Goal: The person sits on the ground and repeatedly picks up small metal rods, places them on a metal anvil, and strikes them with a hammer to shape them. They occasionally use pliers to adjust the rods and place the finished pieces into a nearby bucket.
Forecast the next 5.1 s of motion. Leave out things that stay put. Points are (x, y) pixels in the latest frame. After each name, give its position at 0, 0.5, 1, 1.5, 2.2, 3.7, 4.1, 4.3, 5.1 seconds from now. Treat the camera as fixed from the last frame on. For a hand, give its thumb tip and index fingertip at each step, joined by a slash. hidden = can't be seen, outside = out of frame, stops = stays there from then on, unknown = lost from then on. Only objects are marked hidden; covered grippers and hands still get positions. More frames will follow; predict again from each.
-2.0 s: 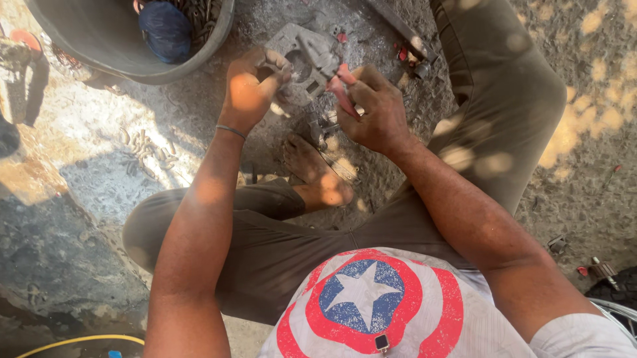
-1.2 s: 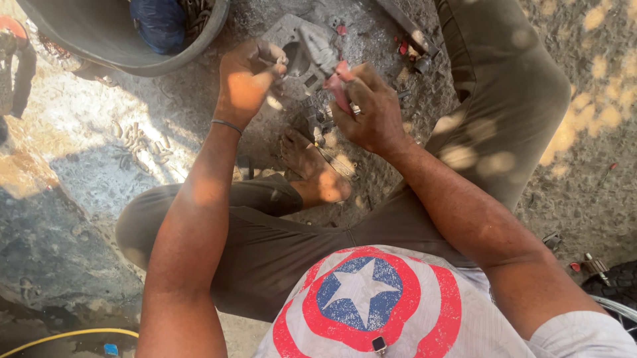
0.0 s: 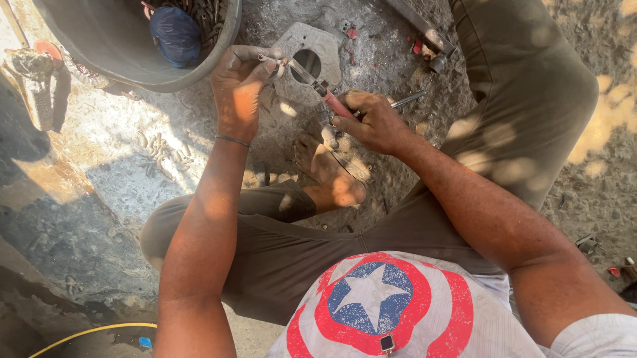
red-handled pliers: (324, 92) (325, 95) (325, 98) (327, 94) (335, 82) (331, 86) (336, 81) stops
small bent metal rod: (273, 60) (280, 63) (283, 63) (268, 58) (287, 74) stops
left hand: (272, 62)/(266, 54) (276, 67)/(274, 62) (280, 67)/(281, 60) (272, 60)/(270, 51) (288, 75)/(289, 66) (289, 78)/(280, 56) (291, 79)/(280, 51) (289, 77)/(279, 51) (287, 74)/(277, 44)
right hand: (335, 123)/(349, 123) (334, 125)/(349, 123) (332, 125)/(354, 128) (333, 124)/(348, 120) (336, 102)/(352, 104) (332, 102)/(354, 112) (340, 98)/(347, 101) (337, 102)/(354, 108) (335, 104)/(353, 108)

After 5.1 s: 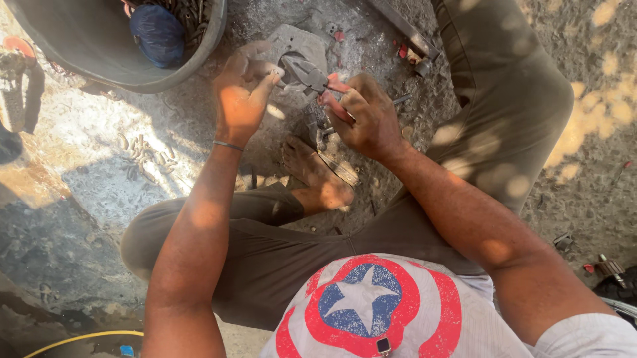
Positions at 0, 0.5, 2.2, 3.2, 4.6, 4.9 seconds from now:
red-handled pliers: (325, 87) (329, 81) (370, 152) stops
left hand: (275, 76)/(265, 46) (278, 81)/(274, 51) (248, 83)/(246, 79) (253, 70)/(252, 67) (229, 46)/(231, 40) (269, 73)/(278, 64)
right hand: (324, 107)/(341, 111) (328, 102)/(340, 99) (278, 145)/(280, 135) (239, 121)/(245, 117) (286, 121)/(284, 120) (332, 80)/(338, 81)

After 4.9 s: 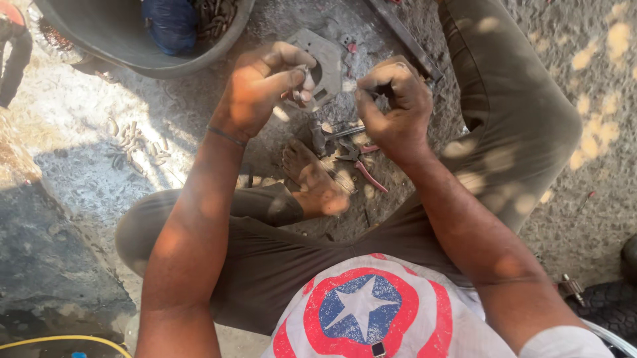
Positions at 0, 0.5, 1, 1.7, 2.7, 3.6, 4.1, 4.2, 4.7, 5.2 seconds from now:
small bent metal rod: (302, 70) (333, 91) (328, 91) (328, 93) (325, 94) (306, 101) (307, 100) (307, 97) (309, 82) (307, 79)
left hand: (302, 73)/(311, 66) (330, 94)/(336, 88) (326, 94)/(331, 89) (325, 95)/(329, 89) (319, 103)/(326, 94) (300, 98)/(305, 95) (298, 100)/(307, 89) (297, 104)/(306, 98) (308, 83)/(313, 85) (260, 52)/(264, 60)
right hand: (359, 88)/(366, 89) (347, 93)/(360, 86) (342, 92)/(350, 92) (338, 100)/(346, 97) (334, 95)/(333, 111) (325, 103)/(327, 100) (319, 101)/(321, 102) (320, 99)/(322, 104) (349, 78)/(361, 101) (484, 18)/(474, 51)

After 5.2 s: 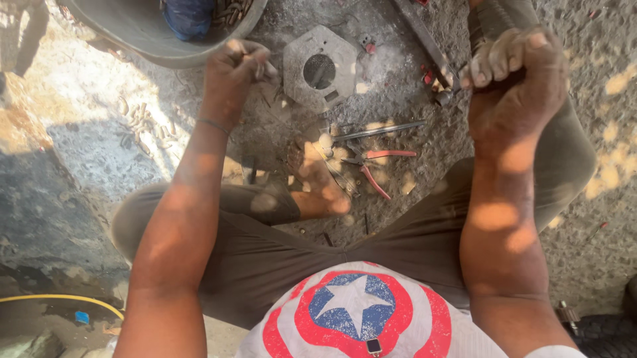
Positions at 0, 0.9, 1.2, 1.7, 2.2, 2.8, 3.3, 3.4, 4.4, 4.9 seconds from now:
small bent metal rod: (318, 84) (314, 79) (310, 79) (330, 99) (331, 97) (330, 103) (325, 106) (325, 110) (327, 98) (326, 98)
left hand: (273, 50)/(277, 59) (312, 82)/(317, 80) (310, 84)/(319, 74) (328, 103)/(336, 95) (332, 105)/(330, 97) (327, 108)/(331, 105) (320, 108)/(324, 106) (323, 109)/(327, 108) (327, 99)/(320, 108) (325, 99)/(314, 108)
right hand: (513, 43)/(497, 78) (381, 81)/(385, 91) (378, 87)/(386, 93) (338, 102)/(334, 112) (339, 105)/(351, 100) (333, 113)/(340, 112) (331, 109)/(341, 113) (332, 116)/(339, 121) (331, 113)/(343, 113) (321, 125)/(335, 128)

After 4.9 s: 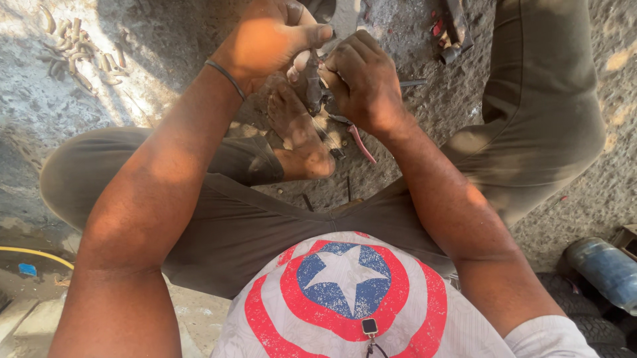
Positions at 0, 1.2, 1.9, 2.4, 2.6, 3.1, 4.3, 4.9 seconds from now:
metal-handled ball-peen hammer: (320, 93) (320, 93) (331, 91) (305, 8) (290, 7) outside outside outside
small bent metal rod: (331, 34) (275, 1) outside hidden hidden hidden hidden hidden
left hand: (330, 34)/(315, 46) outside (279, 11)/(273, 1) (263, 3)/outside (270, 7)/outside (272, 8)/outside (271, 8)/outside (264, 10)/outside
right hand: (321, 69)/(339, 74) (347, 62)/(355, 46) (340, 91)/(342, 82) (330, 42)/(338, 60) (312, 34)/(315, 41) (330, 26)/(327, 33) (332, 19)/(333, 38) (323, 25)/(322, 31)

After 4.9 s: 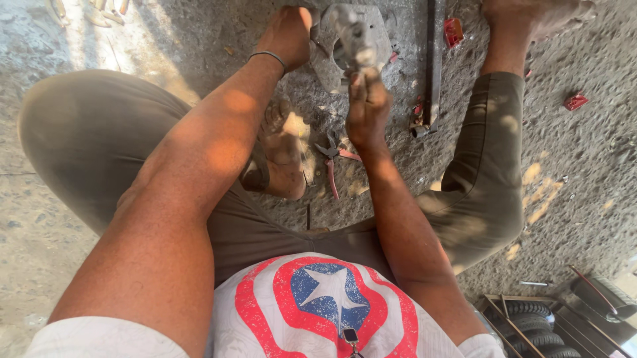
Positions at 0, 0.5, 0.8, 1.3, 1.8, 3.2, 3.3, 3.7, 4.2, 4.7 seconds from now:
metal-handled ball-peen hammer: (356, 48) (353, 54) (360, 39) (361, 41) (358, 46) (347, 55) (346, 56) (366, 51) (368, 50) (348, 92)
small bent metal rod: hidden hidden hidden (320, 49) (325, 45) (327, 36) (330, 36) hidden hidden hidden
left hand: (300, 39)/(309, 34) (299, 37)/(307, 29) (303, 40)/(306, 32) (307, 44)/(310, 35) (309, 45)/(307, 43) (303, 37)/(308, 34) (306, 38)/(317, 33) (302, 34)/(311, 35) (318, 43)/(318, 34) (324, 41)/(326, 32)
right hand: (358, 78)/(348, 80) (354, 80)/(348, 89) (366, 76)/(357, 86) (365, 72)/(353, 87) (363, 77)/(355, 87) (345, 77)/(346, 94) (347, 77)/(345, 94) (367, 78)/(361, 94) (367, 77)/(361, 92) (352, 117)/(360, 129)

